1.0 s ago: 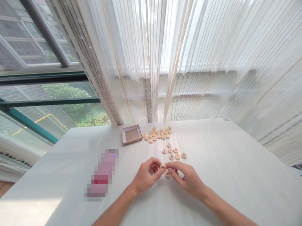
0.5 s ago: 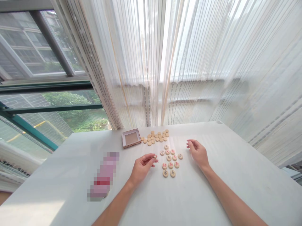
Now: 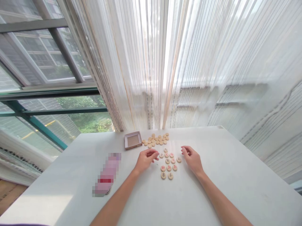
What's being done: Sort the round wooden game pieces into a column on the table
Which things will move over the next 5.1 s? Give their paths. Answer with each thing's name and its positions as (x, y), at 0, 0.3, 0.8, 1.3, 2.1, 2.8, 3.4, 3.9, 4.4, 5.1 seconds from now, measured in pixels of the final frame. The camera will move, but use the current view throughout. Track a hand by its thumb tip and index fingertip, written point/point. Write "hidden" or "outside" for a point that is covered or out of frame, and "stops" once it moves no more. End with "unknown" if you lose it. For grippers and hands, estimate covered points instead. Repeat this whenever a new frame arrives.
round wooden game piece with black character: (167, 134) (167, 134) (167, 134) (167, 134) (167, 134) (167, 134) (167, 134) (167, 134) (168, 141) (170, 155)
left hand: (159, 153)/(158, 154) (164, 142)/(162, 141) (162, 145)/(162, 146) (161, 149)/(162, 149) (163, 151)/(164, 150) (162, 152)/(164, 151) (159, 148)/(161, 147) (153, 153)/(155, 153) (151, 152)/(154, 153) (159, 157)/(162, 158)
right hand: (183, 148)/(181, 148) (184, 147)/(182, 148) (183, 147)/(181, 148) (182, 148)/(181, 149) (183, 148)/(181, 149) (183, 148)/(181, 149) (183, 147)/(181, 148) (172, 141)/(169, 136) (175, 138)/(171, 136) (173, 154)/(169, 153)

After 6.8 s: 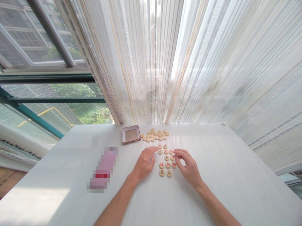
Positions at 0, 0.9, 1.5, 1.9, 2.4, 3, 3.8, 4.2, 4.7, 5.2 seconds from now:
round wooden game piece with black character: hidden (175, 153) (175, 154) (175, 154) (168, 160) (167, 162) (164, 165) (165, 169) (164, 164) (164, 165)
left hand: (154, 156)/(160, 150) (161, 172)/(164, 170) (162, 172)/(164, 168) (162, 172)/(164, 168) (162, 166)/(162, 164) (158, 158)/(159, 156) (166, 170)/(166, 164) (166, 173)/(168, 166) (164, 168)/(165, 162) (164, 167)/(165, 164)
right hand: (176, 156)/(173, 153) (178, 155)/(175, 151) (178, 155)/(176, 151) (178, 155)/(176, 151) (170, 165)/(166, 157) (170, 166)/(165, 159) (168, 167)/(165, 165) (167, 166)/(167, 168) (168, 169)/(165, 164) (168, 169)/(164, 165)

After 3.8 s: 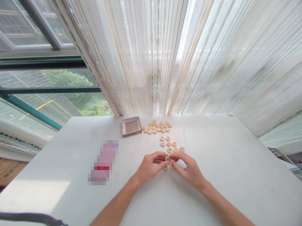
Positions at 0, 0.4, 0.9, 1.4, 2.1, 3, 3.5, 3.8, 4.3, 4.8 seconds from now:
left hand: (169, 164)/(170, 157) (169, 166)/(172, 160) (168, 161)/(168, 155) (167, 161)/(168, 157) (167, 158)/(167, 157) (169, 167)/(171, 160) (169, 168)/(173, 161) (169, 166)/(171, 159) (167, 161)/(169, 157) (169, 164)/(168, 161)
right hand: (172, 160)/(169, 158) (171, 159)/(171, 161) (172, 162)/(169, 157) (171, 163)/(167, 158) (171, 162)/(168, 158) (172, 163)/(170, 162) (172, 161)/(172, 164) (174, 161)/(170, 161) (173, 164)/(169, 159) (171, 167)/(169, 163)

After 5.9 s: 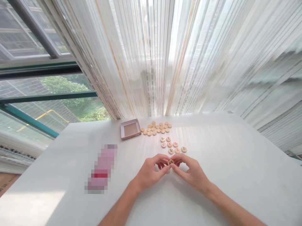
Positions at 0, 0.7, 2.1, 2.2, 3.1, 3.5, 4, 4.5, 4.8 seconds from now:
round wooden game piece with black character: (170, 162) (178, 156) (169, 180) stops
left hand: (171, 167)/(172, 162) (165, 168)/(164, 167) (165, 166)/(162, 170) (166, 170)/(161, 172) (166, 167)/(160, 173) (165, 164)/(162, 167) (166, 166)/(164, 167) (164, 162)/(165, 163) (163, 161)/(168, 160)
right hand: (173, 164)/(171, 163) (179, 156)/(177, 156) (175, 172)/(182, 178) (178, 168)/(186, 174) (179, 167)/(190, 172) (181, 159)/(190, 164) (177, 164)/(188, 169) (177, 160)/(185, 169) (181, 161)/(173, 162)

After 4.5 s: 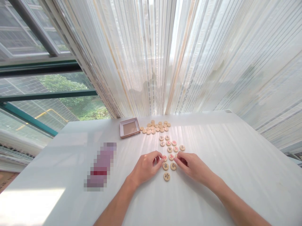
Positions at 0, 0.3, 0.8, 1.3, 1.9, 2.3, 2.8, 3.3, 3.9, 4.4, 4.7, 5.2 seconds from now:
left hand: (162, 160)/(163, 161) (161, 159)/(166, 158) (161, 159)/(166, 158) (158, 152)/(160, 153) (160, 156)/(169, 148) (163, 157)/(171, 148) (165, 157)/(171, 144) (160, 152)/(165, 141) (143, 129)/(143, 124) (172, 124)/(171, 119) (172, 128)/(172, 131) (181, 129)/(181, 127)
right hand: (175, 158)/(183, 166) (179, 159)/(171, 160) (180, 160)/(170, 160) (180, 154)/(178, 156) (185, 150)/(175, 147) (186, 150)/(176, 148) (183, 148)/(173, 143) (183, 148)/(174, 143) (191, 139)/(184, 136) (199, 134)/(190, 133) (202, 133)/(192, 131) (203, 132)/(193, 131)

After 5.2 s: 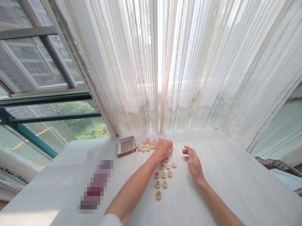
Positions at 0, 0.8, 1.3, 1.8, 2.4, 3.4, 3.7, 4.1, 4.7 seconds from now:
round wooden game piece with black character: hidden (158, 172) (157, 180) (157, 178) (159, 177) (159, 179) (159, 178) (170, 165) (168, 166)
left hand: (173, 146)/(173, 144) (157, 175)/(158, 172) (158, 186)/(157, 183) (156, 183)/(159, 180) (155, 181)/(158, 177) (158, 182)/(160, 174) (157, 182)/(159, 173) (155, 190)/(158, 184) (159, 194)/(158, 192)
right hand: (190, 149)/(184, 147) (165, 177)/(158, 173) (161, 180)/(156, 182) (162, 182)/(157, 178) (163, 180)/(159, 177) (161, 182)/(158, 175) (160, 179)/(158, 175) (170, 164)/(169, 162) (167, 167)/(167, 163)

